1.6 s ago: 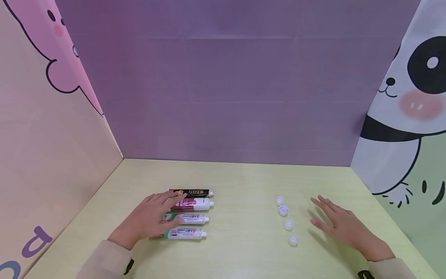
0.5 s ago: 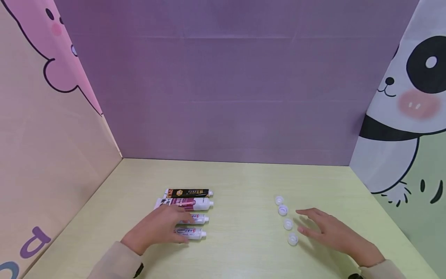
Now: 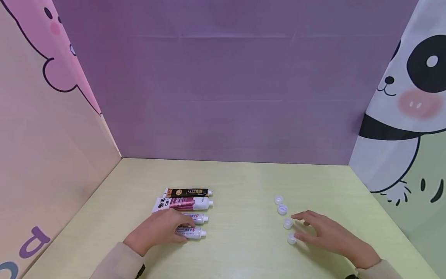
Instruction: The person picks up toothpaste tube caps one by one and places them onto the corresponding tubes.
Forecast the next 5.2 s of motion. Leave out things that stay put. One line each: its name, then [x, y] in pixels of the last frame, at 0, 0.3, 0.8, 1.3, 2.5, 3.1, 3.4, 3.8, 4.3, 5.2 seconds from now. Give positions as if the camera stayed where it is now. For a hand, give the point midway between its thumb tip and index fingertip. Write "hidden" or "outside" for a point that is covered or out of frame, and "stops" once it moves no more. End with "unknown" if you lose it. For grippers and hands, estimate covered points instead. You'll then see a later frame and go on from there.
green and white toothpaste tube: [177, 232] [177, 232] [180, 231] [185, 229] [201, 227] [209, 226] [212, 225] [216, 224] [222, 224] [231, 225]
white toothpaste cap: [292, 239] [292, 239] [293, 238] [293, 238] [288, 233] [277, 230] [273, 228] [269, 224] [265, 225] [259, 226]
left hand: [186, 232] [186, 232] [187, 230] [191, 228] [206, 227] [213, 225] [216, 224] [221, 224] [227, 225] [234, 225]
right hand: [285, 224] [284, 229] [282, 234] [283, 238] [279, 233] [269, 229] [266, 227] [261, 224] [258, 225] [252, 226]

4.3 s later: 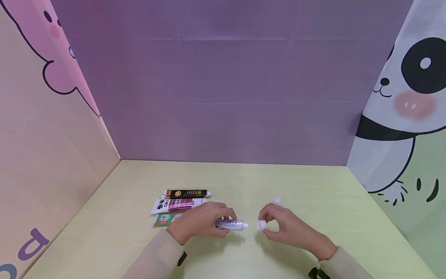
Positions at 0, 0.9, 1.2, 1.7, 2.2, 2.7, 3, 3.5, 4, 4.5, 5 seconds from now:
green and white toothpaste tube: [220, 224] [228, 225] [228, 223] [230, 223] [229, 222] [230, 222] stops
left hand: [225, 224] [232, 225] [232, 224] [234, 223] [233, 223] [234, 222] stops
right hand: [255, 224] [249, 226] [247, 223] [246, 215] [249, 218] [250, 224] [250, 223] [248, 220] stops

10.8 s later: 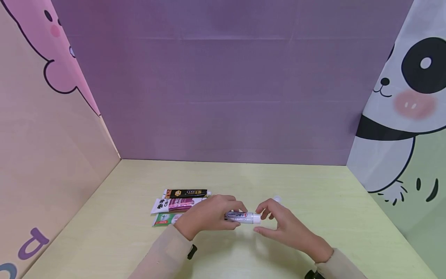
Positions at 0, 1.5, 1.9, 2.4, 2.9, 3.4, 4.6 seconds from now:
green and white toothpaste tube: [231, 216] [231, 215] [231, 215] [233, 216] [239, 215] [241, 217] [241, 233]
white toothpaste cap: [257, 219] [257, 216] [258, 217] [259, 216] [266, 215] [269, 219] [268, 234]
left hand: [235, 217] [236, 216] [236, 217] [236, 217] [224, 214] [221, 216] [220, 232]
right hand: [249, 219] [249, 217] [246, 217] [248, 217] [255, 217] [258, 219] [257, 236]

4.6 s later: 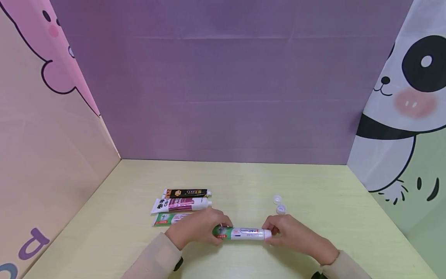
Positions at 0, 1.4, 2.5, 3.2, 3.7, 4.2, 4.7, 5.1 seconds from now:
green and white toothpaste tube: [180, 219] [180, 219] [180, 219] [179, 219] [179, 217] [181, 215] [184, 213] [190, 214]
left hand: [220, 232] [222, 231] [185, 217] [182, 219] [181, 217] [183, 214] [187, 212] [191, 213]
right hand: [257, 236] [259, 233] [273, 220] [274, 221] [274, 223] [275, 225] [275, 223] [273, 221]

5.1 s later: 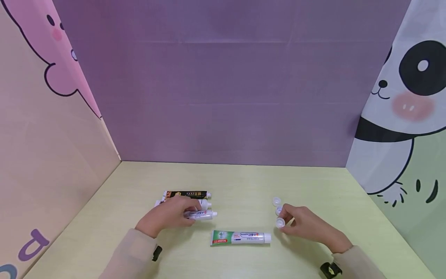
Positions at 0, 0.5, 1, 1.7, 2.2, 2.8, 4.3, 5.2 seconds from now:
green and white toothpaste tube: [190, 215] [201, 214] [216, 215] [222, 216] [225, 217] stops
white toothpaste cap: [280, 222] [275, 222] [271, 220] [264, 218] [260, 218] [258, 218] stops
left hand: [191, 215] [203, 214] [217, 215] [224, 216] [228, 218] stops
right hand: [273, 223] [267, 222] [263, 220] [258, 218] [253, 218] [252, 218] [250, 216] [247, 213]

